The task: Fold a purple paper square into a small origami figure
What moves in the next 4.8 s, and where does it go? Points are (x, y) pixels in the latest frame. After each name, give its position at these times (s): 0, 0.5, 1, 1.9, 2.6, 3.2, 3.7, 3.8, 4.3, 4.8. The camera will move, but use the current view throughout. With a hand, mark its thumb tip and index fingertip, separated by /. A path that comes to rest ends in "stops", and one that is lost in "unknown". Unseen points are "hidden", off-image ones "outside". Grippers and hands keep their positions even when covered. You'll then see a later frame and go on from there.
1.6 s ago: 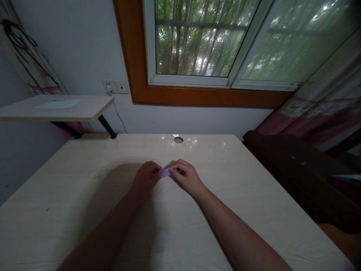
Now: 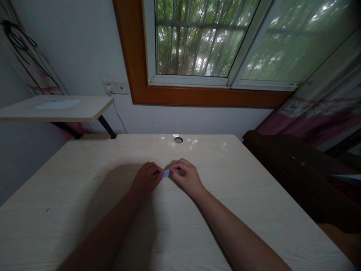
purple paper square: (167, 173) (165, 168) (166, 168) (166, 164) (166, 170) (164, 169) (164, 170) (165, 168) stops
left hand: (162, 172)/(162, 175) (159, 168)/(159, 172) (166, 175)/(166, 164) (164, 172)/(164, 163) (161, 168)/(163, 171) (161, 168)/(159, 168) (160, 168)/(158, 155) (157, 167)/(159, 158) (163, 172)/(163, 169) (164, 172)/(161, 170)
right hand: (172, 170)/(170, 171) (174, 166)/(172, 168) (173, 166)/(173, 173) (170, 170)/(169, 170) (171, 170)/(173, 175) (175, 168)/(171, 162) (173, 171)/(164, 168) (173, 171)/(166, 167) (169, 173)/(167, 167) (172, 168)/(171, 173)

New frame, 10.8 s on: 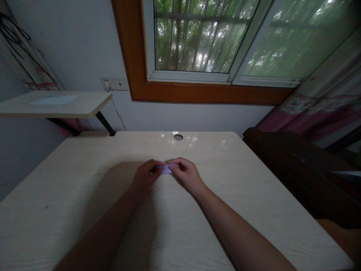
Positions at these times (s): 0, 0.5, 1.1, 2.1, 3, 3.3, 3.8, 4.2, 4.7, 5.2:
purple paper square: (166, 169) (166, 170) (166, 169) (166, 166) (161, 161) (165, 164) (165, 165) (167, 162) (166, 163) (166, 166)
left hand: (163, 169)/(165, 166) (164, 170)/(164, 164) (163, 167)/(163, 166) (163, 170)/(163, 161) (158, 164)/(156, 157) (163, 168)/(161, 161) (164, 170)/(162, 160) (160, 166)/(157, 156) (163, 168)/(160, 157) (163, 169)/(164, 164)
right hand: (170, 167)/(169, 165) (169, 169)/(168, 165) (170, 167)/(167, 164) (167, 171)/(166, 163) (174, 162)/(175, 156) (169, 169)/(169, 160) (169, 170)/(169, 161) (171, 166)/(172, 158) (170, 167)/(171, 160) (170, 168)/(168, 161)

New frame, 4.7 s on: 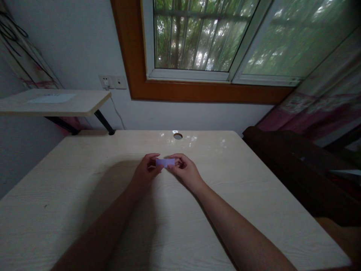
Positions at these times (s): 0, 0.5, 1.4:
left hand: (163, 166)/(159, 156) (162, 168)/(163, 162) (164, 170)/(167, 168)

